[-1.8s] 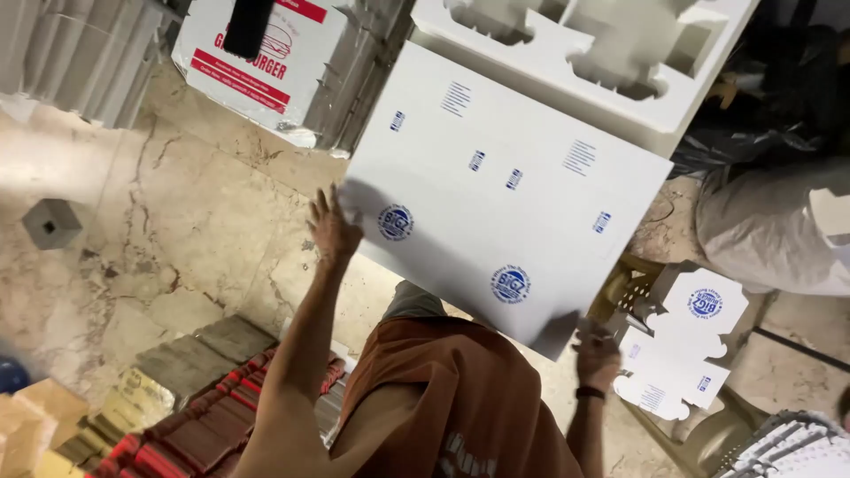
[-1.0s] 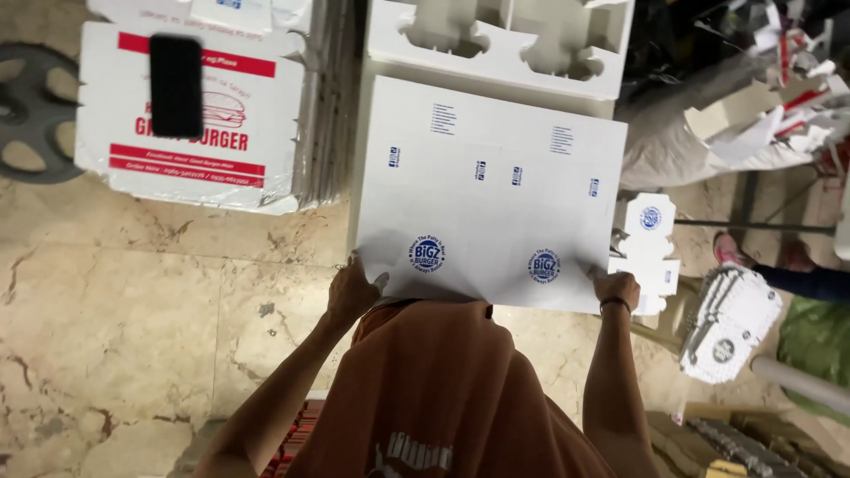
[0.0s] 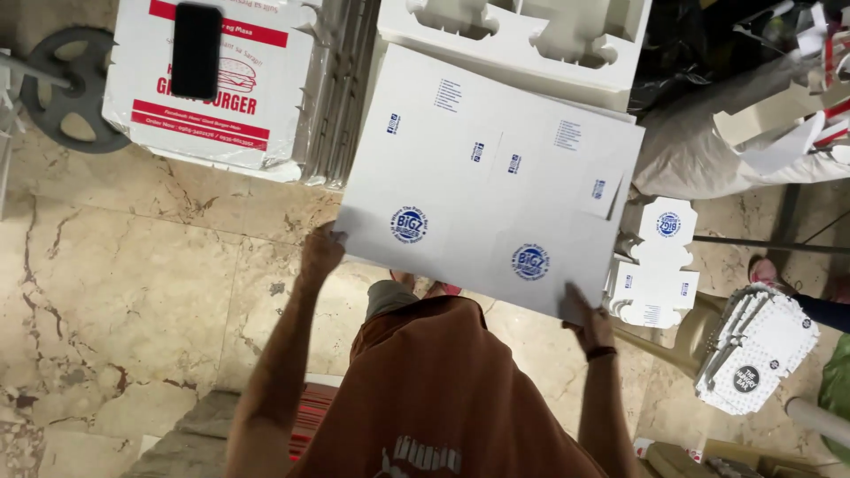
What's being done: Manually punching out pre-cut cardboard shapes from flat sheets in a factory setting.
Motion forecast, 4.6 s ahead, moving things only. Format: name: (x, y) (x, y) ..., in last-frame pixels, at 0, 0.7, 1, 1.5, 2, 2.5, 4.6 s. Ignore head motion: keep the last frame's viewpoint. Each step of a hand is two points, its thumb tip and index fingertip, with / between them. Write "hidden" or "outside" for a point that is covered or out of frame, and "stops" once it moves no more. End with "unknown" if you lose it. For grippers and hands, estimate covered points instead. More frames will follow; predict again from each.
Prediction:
stack of white pre-cut Bigz Burger cardboard sheets: (487, 182) (483, 222) (494, 231) (561, 120) (537, 150) (467, 217) (459, 225)
left hand: (347, 238)/(344, 225) (353, 290)/(356, 275) (335, 283)/(344, 252) outside (215, 32)/(226, 11) (348, 283)/(314, 242) (545, 250)/(557, 198)
right hand: (572, 289)/(573, 290) (597, 306)/(589, 306) (652, 325)/(641, 305) outside outside (568, 322)/(562, 315) (550, 280)/(564, 298)

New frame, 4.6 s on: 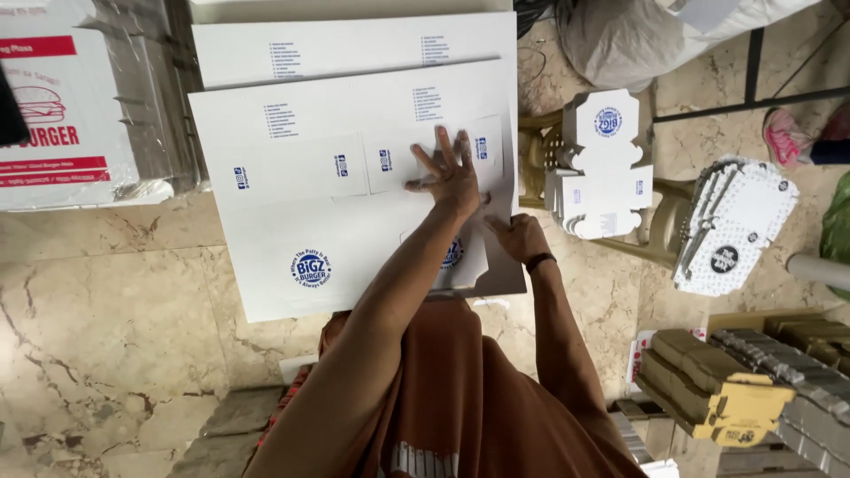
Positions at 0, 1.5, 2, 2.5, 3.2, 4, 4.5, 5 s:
stack of white pre-cut Bigz Burger cardboard sheets: (372, 194) (376, 195) (381, 186) (380, 194) (382, 198) (378, 202) (357, 210) (397, 198)
left hand: (465, 198)/(461, 138) (472, 183)/(497, 149) (439, 207)/(460, 177) (434, 262)/(459, 200) (342, 292)/(361, 236) (311, 277)/(343, 223) (238, 262)/(236, 271) (293, 262)/(306, 257)
right hand: (485, 226)/(508, 239) (497, 117)/(514, 135) (576, 165)/(579, 166) (398, 275)/(405, 258) (342, 303)/(351, 305) (287, 309)/(293, 293) (274, 309)/(281, 301) (287, 276)/(314, 283)

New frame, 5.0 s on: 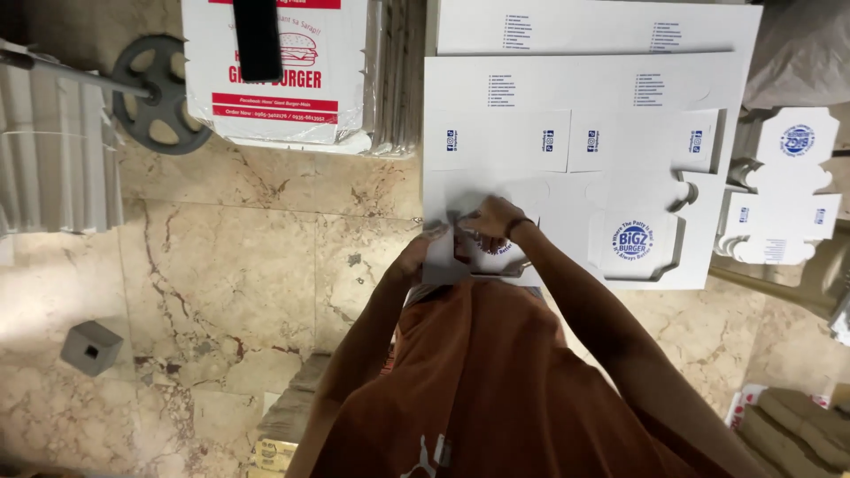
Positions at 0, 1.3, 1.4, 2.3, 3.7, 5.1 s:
left hand: (438, 225)/(445, 224) (451, 218)/(456, 230) (448, 234)/(450, 243) (436, 205)/(457, 214) (438, 276)/(443, 270) (521, 196)/(503, 142)
right hand: (458, 229)/(476, 242) (452, 202)/(474, 212) (457, 200)/(474, 212) (453, 199)/(475, 210) (574, 215)/(592, 256) (555, 223)/(574, 246)

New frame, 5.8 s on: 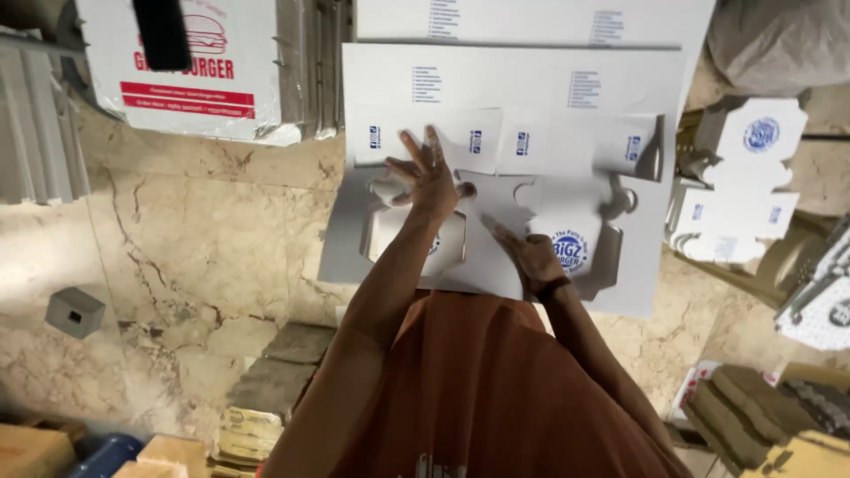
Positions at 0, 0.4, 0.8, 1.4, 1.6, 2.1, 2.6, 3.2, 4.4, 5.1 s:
left hand: (458, 190)/(432, 131) (466, 184)/(434, 125) (462, 180)/(486, 134) (454, 185)/(456, 177) (487, 222)/(476, 220) (509, 215)/(488, 212) (490, 229)/(483, 226) (489, 226)/(495, 219) (474, 241)/(466, 216) (562, 83)/(543, 45)
right hand: (482, 223)/(498, 239) (505, 229)/(516, 250) (511, 224)/(522, 250) (497, 236)/(504, 246) (498, 232)/(508, 248) (520, 191)/(536, 210) (517, 196)/(533, 205) (527, 196)/(534, 197) (579, 231)/(572, 261) (500, 264)/(489, 254)

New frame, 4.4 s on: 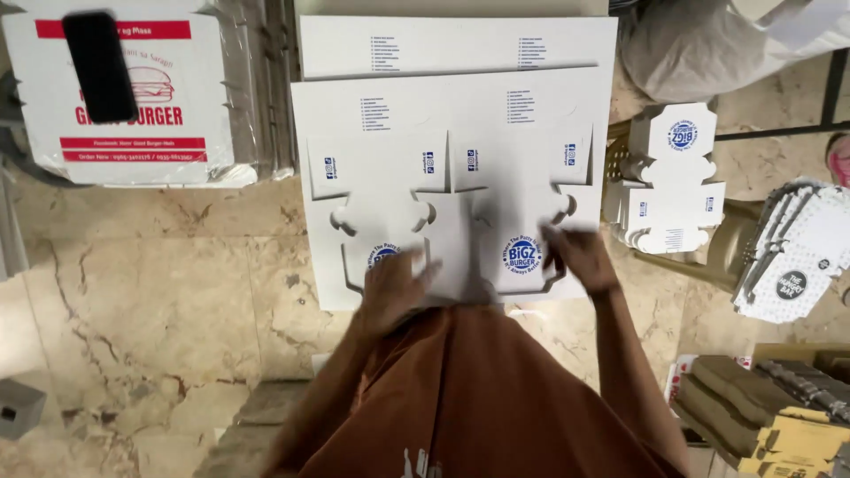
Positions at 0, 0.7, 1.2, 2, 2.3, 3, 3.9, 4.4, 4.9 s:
stack of white pre-cut Bigz Burger cardboard sheets: (450, 189) (449, 200) (479, 260) (520, 131) (436, 175) (446, 174) (449, 162) (436, 154) (447, 154)
left hand: (441, 259)/(430, 237) (499, 105)/(478, 76) (520, 230)/(518, 218) (405, 274)/(411, 237) (436, 268)/(426, 261) (535, 236)/(526, 210) (556, 216)/(539, 169) (544, 242)/(540, 185) (537, 232)/(547, 177)
right hand: (538, 236)/(536, 266) (470, 280)/(458, 273) (479, 309)/(468, 295) (788, 69)/(803, 22) (444, 59)/(454, 26) (573, 257)/(566, 244) (579, 243)/(566, 250) (560, 244)/(557, 250) (564, 246)/(549, 267)

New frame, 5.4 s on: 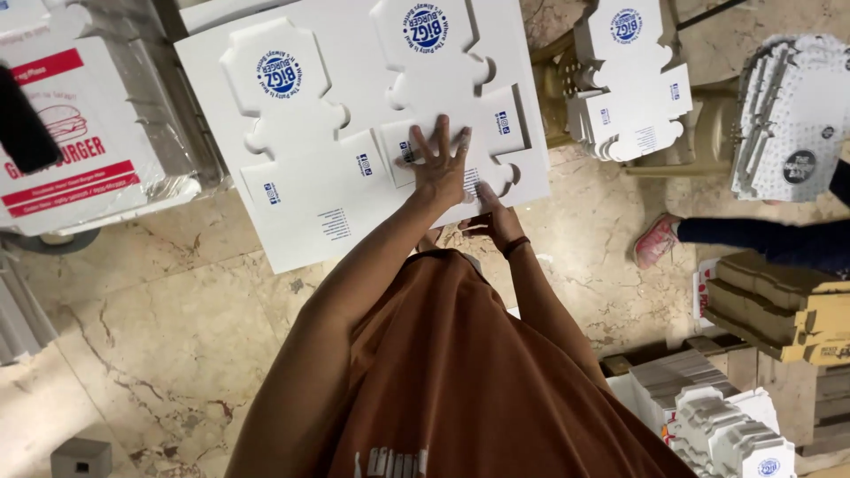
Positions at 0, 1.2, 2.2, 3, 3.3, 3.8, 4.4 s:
left hand: (467, 196)/(466, 130) (422, 179)/(458, 146) (359, 218)/(367, 181) (358, 214)/(346, 161) (368, 214)/(346, 154) (367, 209)/(352, 155) (329, 227)/(326, 169)
right hand: (477, 184)/(474, 190) (419, 211)/(420, 220) (416, 204)/(427, 203) (399, 219)/(393, 223) (390, 219)/(395, 214) (380, 240)/(386, 227) (328, 247)/(330, 250)

